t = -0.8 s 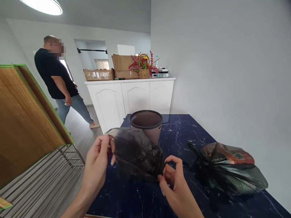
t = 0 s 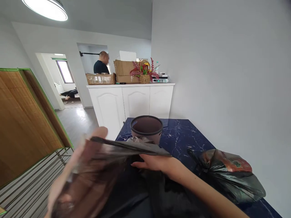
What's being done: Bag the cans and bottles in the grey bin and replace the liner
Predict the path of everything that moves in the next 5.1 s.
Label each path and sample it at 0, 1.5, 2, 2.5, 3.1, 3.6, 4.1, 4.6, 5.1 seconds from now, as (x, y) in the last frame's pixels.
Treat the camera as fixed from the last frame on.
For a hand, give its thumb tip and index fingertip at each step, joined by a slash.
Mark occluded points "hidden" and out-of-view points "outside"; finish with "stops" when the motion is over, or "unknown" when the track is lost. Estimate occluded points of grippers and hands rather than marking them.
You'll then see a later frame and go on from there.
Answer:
black bin liner: (123, 179) (149, 144) (147, 132) (155, 139) (149, 131) (154, 137) (160, 136) (160, 134) (153, 130)
right hand: (132, 168)/(124, 153) (161, 145)/(148, 136) unknown

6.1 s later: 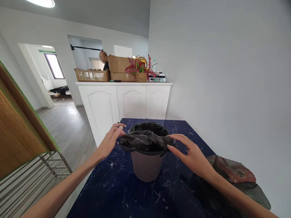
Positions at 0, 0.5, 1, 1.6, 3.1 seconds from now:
black bin liner: (147, 137) (148, 149) (146, 152) (148, 154) (195, 129)
grey bin: (147, 162) (147, 162) (147, 162) (147, 162) (193, 146)
left hand: (123, 127)/(127, 129) (120, 158)/(121, 166) (112, 173)/(114, 166) (104, 186)/(107, 187) (108, 188)/(108, 187)
right hand: (170, 146)/(168, 138) (177, 163)/(175, 170) (161, 154)/(156, 155) (145, 153)/(138, 149) (198, 136)/(196, 125)

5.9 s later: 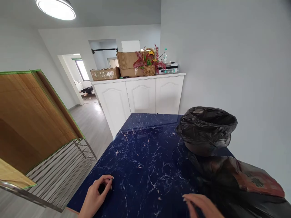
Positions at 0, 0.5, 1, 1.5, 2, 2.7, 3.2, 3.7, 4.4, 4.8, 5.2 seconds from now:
black garbage bag: (241, 185) (215, 186) (182, 188) (139, 190) (143, 188) (149, 174) (146, 173) (145, 182) (147, 187) (151, 183) (154, 180)
orange soda can: (257, 180) (257, 180) hidden hidden hidden (166, 160) (161, 159) (157, 167) (151, 164) (153, 163) (156, 161)
left hand: (112, 180)/(113, 178) (111, 183)/(112, 181) (110, 186)/(112, 184) (110, 186)/(114, 185) (134, 175)/(137, 168) (124, 155)/(121, 153) (129, 172)/(135, 165) (112, 197)/(117, 199) (136, 181)/(142, 169) (151, 171)/(154, 153) (154, 165)/(159, 151)

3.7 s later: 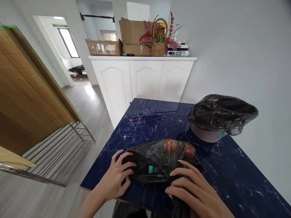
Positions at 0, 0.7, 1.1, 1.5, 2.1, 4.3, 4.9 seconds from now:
black garbage bag: (164, 163) (170, 168) (170, 164) (173, 161) (164, 166) (165, 164) (162, 166)
orange soda can: (181, 149) (179, 146) (179, 145) (179, 144) (108, 135) (124, 126) (124, 126)
orange soda can: hidden hidden hidden hidden (172, 146) hidden (112, 135)
left hand: (129, 178)/(135, 179) (155, 162)/(159, 152) (169, 153)/(172, 136) (172, 148)/(177, 135) (110, 140)/(100, 128) unknown
right hand: (173, 199)/(161, 187) (187, 185)/(184, 159) (216, 172)/(217, 156) (200, 155)/(200, 146) (194, 161)/(193, 157) stops

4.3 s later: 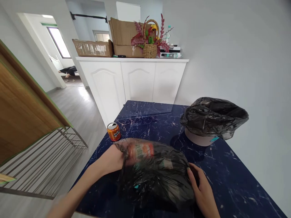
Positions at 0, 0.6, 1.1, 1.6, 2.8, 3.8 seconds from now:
black garbage bag: (157, 176) (154, 178) (154, 178) (153, 179) (152, 181) (155, 191)
clear bottle with teal cap: (163, 164) (163, 164) (163, 164) hidden (88, 152) (86, 153)
clear bottle with teal cap: (164, 189) (164, 189) (164, 189) (164, 189) (164, 189) (160, 200)
right hand: (189, 170)/(187, 164) (188, 170)/(188, 165) (188, 170)/(189, 166) (187, 172)/(188, 168) (186, 174)/(185, 173) (188, 173)/(185, 171)

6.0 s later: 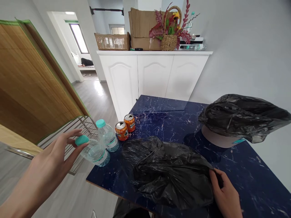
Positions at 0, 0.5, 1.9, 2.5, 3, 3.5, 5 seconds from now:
black garbage bag: (168, 173) (168, 173) (171, 172) (169, 159) (168, 168) (157, 179) (165, 181)
left hand: (86, 145)/(80, 133) (84, 144)/(77, 132) (167, 154)/(158, 155) (150, 138)/(149, 135) (155, 195)/(151, 191) (126, 189)/(126, 171) (173, 156)/(173, 143)
right hand: (209, 169)/(208, 170) (209, 170)/(208, 171) (202, 185)/(201, 171) (198, 183)/(198, 164) (205, 162)/(205, 156) (193, 176)/(189, 163) (186, 185)/(190, 166)

